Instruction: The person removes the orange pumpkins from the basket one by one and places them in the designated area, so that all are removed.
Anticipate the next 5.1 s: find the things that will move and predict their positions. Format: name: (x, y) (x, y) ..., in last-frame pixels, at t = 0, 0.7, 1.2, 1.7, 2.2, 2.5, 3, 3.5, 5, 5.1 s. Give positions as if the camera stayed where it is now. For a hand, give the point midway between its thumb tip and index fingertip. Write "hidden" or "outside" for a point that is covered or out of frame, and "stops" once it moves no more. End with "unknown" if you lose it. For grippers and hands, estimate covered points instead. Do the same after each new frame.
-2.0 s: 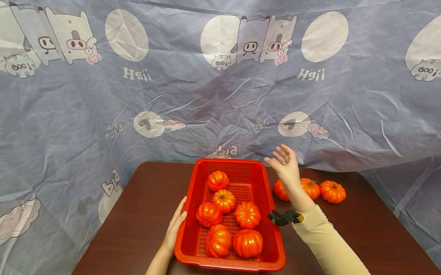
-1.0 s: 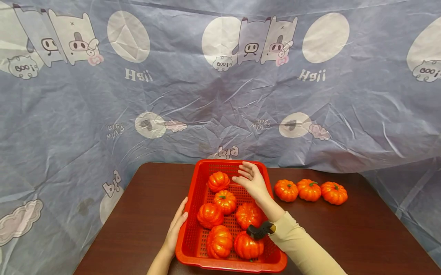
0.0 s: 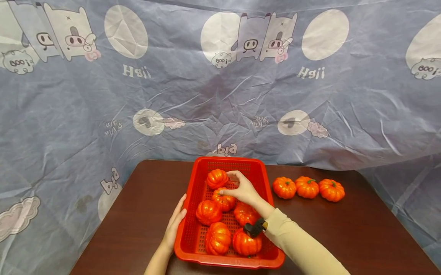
small orange pumpkin: (223, 199) (223, 199) (223, 199) (223, 200) (223, 199) (224, 198) (223, 194) (233, 182) (283, 184) (286, 186)
right hand: (228, 183) (226, 191) (227, 196) (229, 199) (231, 198) (230, 196) (230, 190) (240, 178) (294, 182) (296, 183)

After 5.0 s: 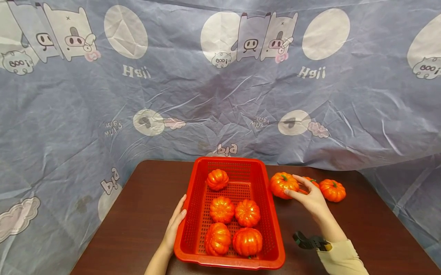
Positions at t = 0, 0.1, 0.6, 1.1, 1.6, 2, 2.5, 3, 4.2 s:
small orange pumpkin: (284, 185) (286, 186) (291, 197) (293, 205) (291, 208) stops
right hand: (295, 182) (297, 184) (302, 195) (303, 202) (301, 207) (302, 208) (307, 198) (296, 180) (241, 171)

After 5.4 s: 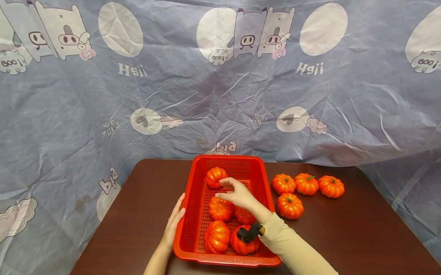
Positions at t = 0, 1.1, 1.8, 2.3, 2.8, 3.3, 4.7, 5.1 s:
small orange pumpkin: (221, 208) (221, 209) (221, 190) (236, 175) (265, 167) (288, 175) (322, 202) (323, 205)
right hand: (223, 189) (225, 202) (230, 182) (246, 170) (276, 164) (301, 173) (335, 202) (333, 205)

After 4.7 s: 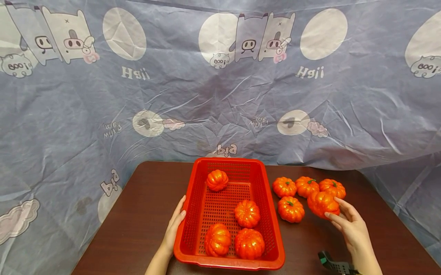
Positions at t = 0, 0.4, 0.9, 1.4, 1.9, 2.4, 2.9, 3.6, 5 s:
small orange pumpkin: (323, 205) (324, 209) (323, 212) (320, 214) (321, 211) (318, 210) stops
right hand: (336, 205) (335, 209) (333, 209) (333, 213) (332, 213) (329, 214) (330, 212) (332, 194) (259, 148)

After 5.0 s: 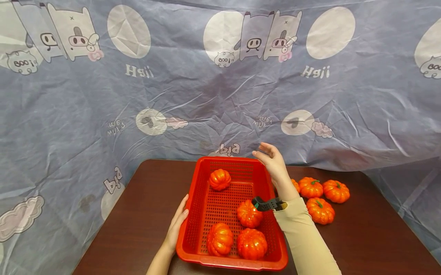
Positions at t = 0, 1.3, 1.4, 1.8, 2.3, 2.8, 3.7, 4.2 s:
small orange pumpkin: (220, 180) (220, 180) (220, 180) (219, 179) (218, 185) (218, 185) (224, 166) (232, 165)
right hand: (263, 148) (233, 166) (231, 167) (226, 171) (224, 179) (225, 180) (234, 163) (242, 161)

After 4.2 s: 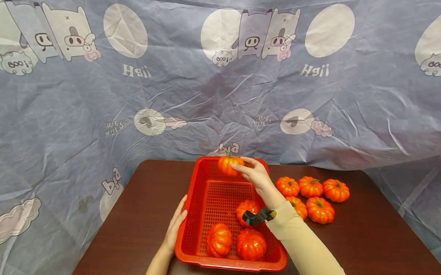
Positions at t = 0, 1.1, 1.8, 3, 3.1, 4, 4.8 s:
small orange pumpkin: (231, 165) (276, 174) (320, 185) (351, 211) (351, 211) (349, 215) (348, 213)
right hand: (241, 161) (288, 172) (334, 184) (368, 212) (368, 213) (363, 215) (365, 204)

